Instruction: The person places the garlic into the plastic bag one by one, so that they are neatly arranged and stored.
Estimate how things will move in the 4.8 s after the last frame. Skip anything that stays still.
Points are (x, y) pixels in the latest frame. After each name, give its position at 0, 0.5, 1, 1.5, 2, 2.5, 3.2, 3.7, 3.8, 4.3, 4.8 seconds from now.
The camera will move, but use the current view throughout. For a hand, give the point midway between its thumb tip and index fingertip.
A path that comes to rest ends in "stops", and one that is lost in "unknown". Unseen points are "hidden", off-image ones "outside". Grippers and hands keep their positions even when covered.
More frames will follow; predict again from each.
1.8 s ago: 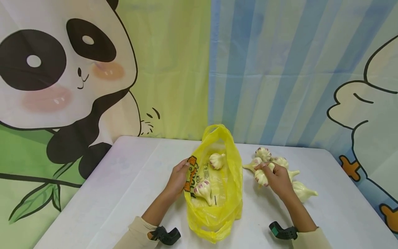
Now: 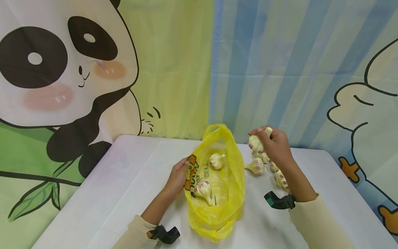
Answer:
garlic bulb: (256, 142) (247, 133) (235, 125) (218, 139) (211, 157) (212, 164) (211, 172) stops
right hand: (253, 133) (244, 123) (231, 115) (212, 130) (202, 150) (205, 159) (201, 165) (202, 163) (203, 162) (207, 156) (212, 152)

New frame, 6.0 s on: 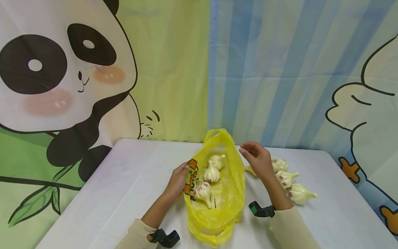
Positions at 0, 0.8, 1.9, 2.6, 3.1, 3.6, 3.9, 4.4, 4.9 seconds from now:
garlic bulb: (251, 169) (251, 169) (251, 169) (255, 166) (254, 165) (254, 160) (252, 159) (251, 155) (252, 151)
right hand: (241, 148) (253, 153) (251, 159) (250, 164) (249, 162) (249, 159) (248, 158) (247, 153) (248, 149)

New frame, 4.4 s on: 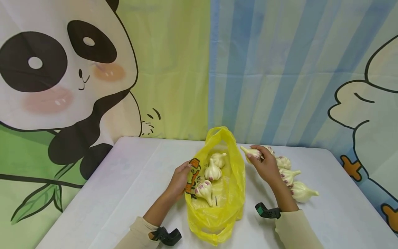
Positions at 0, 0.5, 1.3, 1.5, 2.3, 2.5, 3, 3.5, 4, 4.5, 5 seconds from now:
garlic bulb: (253, 154) (254, 150) (250, 145) (247, 144) (228, 146) (224, 146) (217, 147) (214, 154) (215, 161) (217, 162) (225, 176)
right hand: (248, 151) (250, 147) (245, 142) (242, 141) (224, 145) (219, 145) (211, 146) (210, 154) (209, 160) (211, 161) (214, 160)

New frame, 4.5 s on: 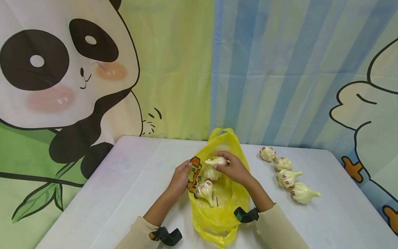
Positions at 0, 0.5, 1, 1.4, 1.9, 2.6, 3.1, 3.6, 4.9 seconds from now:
garlic bulb: (218, 163) (227, 176) stops
right hand: (212, 161) (215, 160) (215, 161) (218, 162) (226, 164) (250, 168) (268, 173) (283, 180) (301, 183)

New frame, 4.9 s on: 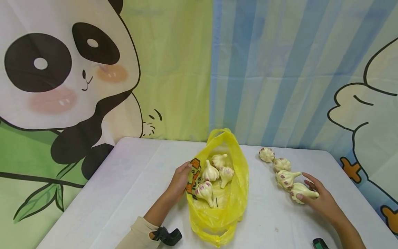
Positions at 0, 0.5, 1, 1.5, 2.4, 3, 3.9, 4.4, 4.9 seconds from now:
large garlic bulb: (302, 193) (303, 192) (302, 192) (303, 190) (303, 183) (295, 182) (281, 180) (275, 177) (268, 173)
right hand: (299, 183) (299, 187) (299, 187) (300, 186) (299, 180) (291, 178) (277, 178) (272, 176) (264, 172)

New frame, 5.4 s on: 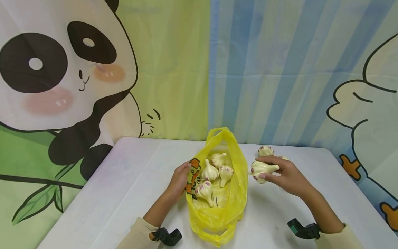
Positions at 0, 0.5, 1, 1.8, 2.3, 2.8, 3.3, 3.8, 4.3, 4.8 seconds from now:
large garlic bulb: (261, 169) (258, 166) (248, 160) (237, 157) (231, 155) (223, 152) (214, 153) (212, 156) (221, 180) (221, 180)
right hand: (258, 168) (254, 164) (244, 159) (233, 156) (225, 154) (217, 152) (208, 150) (206, 154) (207, 153) (210, 152)

